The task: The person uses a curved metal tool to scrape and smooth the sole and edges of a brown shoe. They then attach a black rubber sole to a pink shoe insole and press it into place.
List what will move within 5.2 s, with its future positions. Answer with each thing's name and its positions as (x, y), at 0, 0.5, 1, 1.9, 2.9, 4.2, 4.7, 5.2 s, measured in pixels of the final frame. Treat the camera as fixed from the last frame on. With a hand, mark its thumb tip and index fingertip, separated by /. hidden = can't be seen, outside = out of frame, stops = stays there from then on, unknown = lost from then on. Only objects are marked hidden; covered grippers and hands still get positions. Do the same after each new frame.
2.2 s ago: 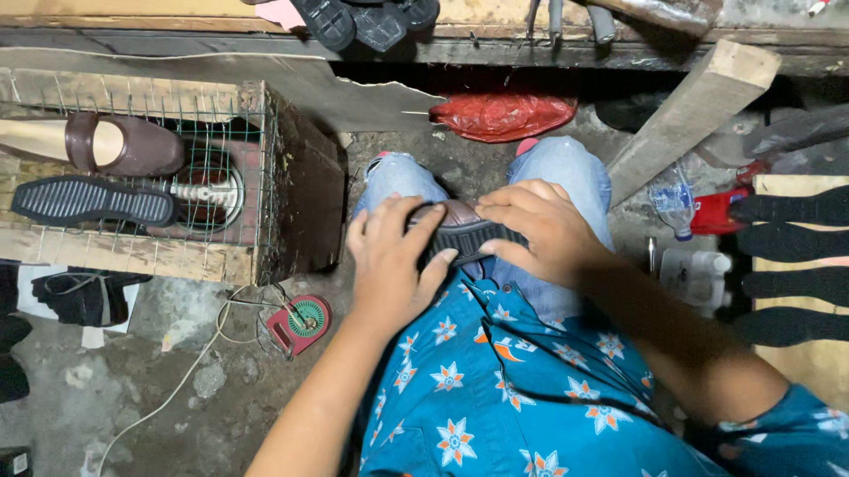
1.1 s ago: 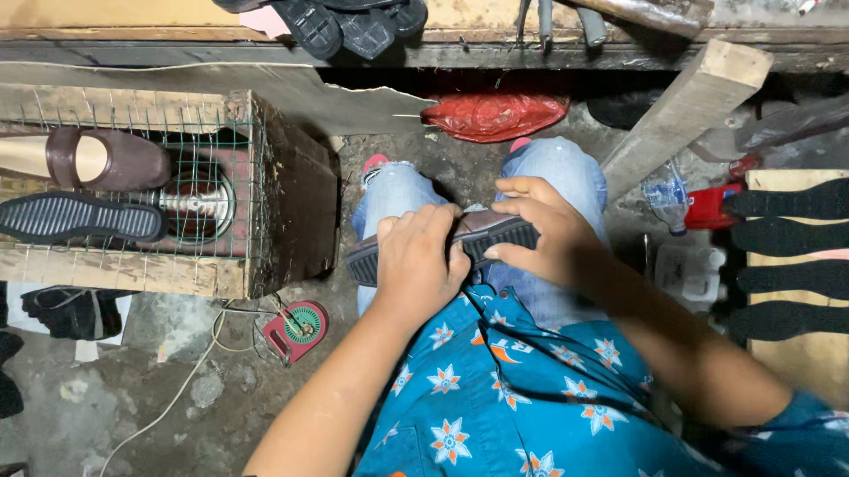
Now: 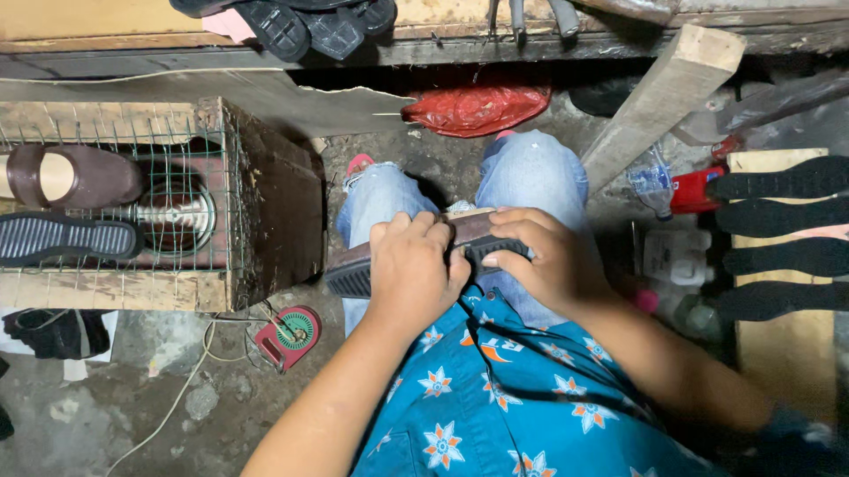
brown shoe with black rubber sole: (435, 253) (425, 252) (429, 254) (430, 260) (428, 268) (458, 221) (480, 241) (468, 255)
left hand: (460, 254)/(449, 239) (460, 248)/(446, 233) (403, 272)/(388, 237) (411, 262)/(390, 236) (383, 271)/(363, 249) (482, 243)/(462, 162) (489, 261)/(471, 189) (466, 273)/(448, 211)
right hand: (490, 261)/(496, 232) (486, 250)/(488, 221) (450, 265)/(446, 235) (423, 264)/(427, 227) (407, 272)/(404, 219) (471, 229)/(474, 203) (479, 255)/(505, 215) (464, 258)/(474, 232)

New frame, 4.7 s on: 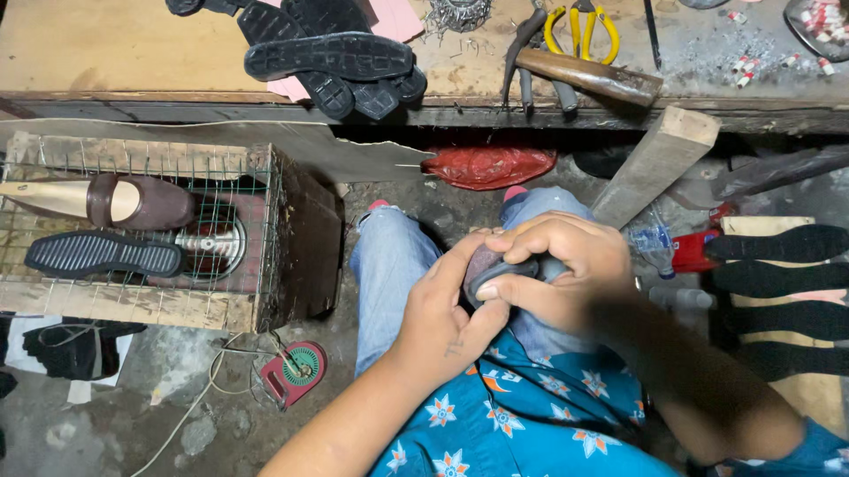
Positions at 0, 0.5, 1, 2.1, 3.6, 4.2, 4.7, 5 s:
brown shoe with black rubber sole: (494, 276) (482, 288) (455, 294) (452, 293) (461, 262) (499, 274) (493, 300) (494, 297)
left hand: (501, 294)/(488, 231) (480, 305)/(466, 250) (432, 308)/(426, 262) (390, 309)/(391, 291) (472, 296)/(459, 238) (507, 307)/(501, 252) (511, 334)/(510, 280) (515, 330)/(519, 279)
right hand: (493, 289)/(516, 255) (479, 291)/(488, 268) (453, 307)/(448, 272) (407, 311)/(409, 293) (495, 275)/(495, 226) (532, 281)/(543, 258) (546, 324)/(535, 281) (551, 321)/(528, 278)

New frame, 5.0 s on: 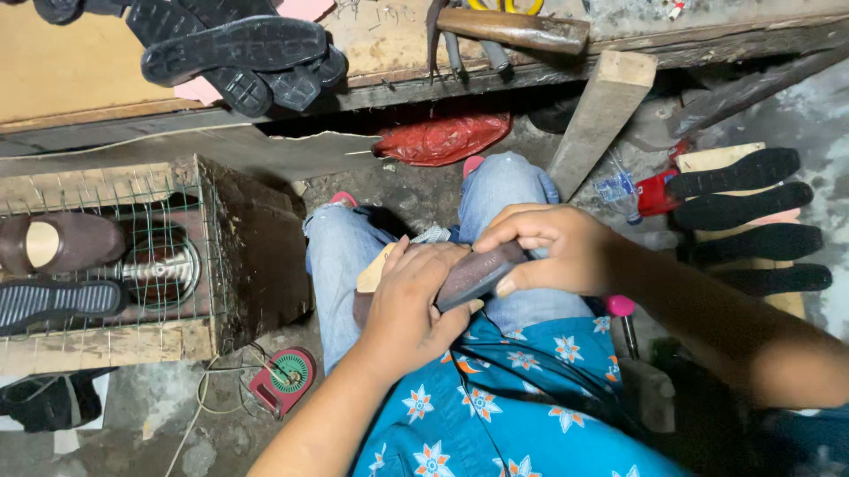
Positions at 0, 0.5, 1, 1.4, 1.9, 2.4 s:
brown shoe with black rubber sole: (448, 280) (443, 254) (430, 253) (409, 228) (421, 240) (432, 240)
left hand: (473, 309)/(469, 257) (413, 330)/(364, 260) (375, 316)/(345, 267) (327, 243)/(336, 221) (379, 292)/(329, 231) (388, 283)/(348, 237)
right hand: (509, 294)/(481, 253) (514, 221)/(499, 194) (510, 216)/(498, 196) (472, 201)/(463, 182) (483, 247)/(476, 199) (498, 243)/(487, 193)

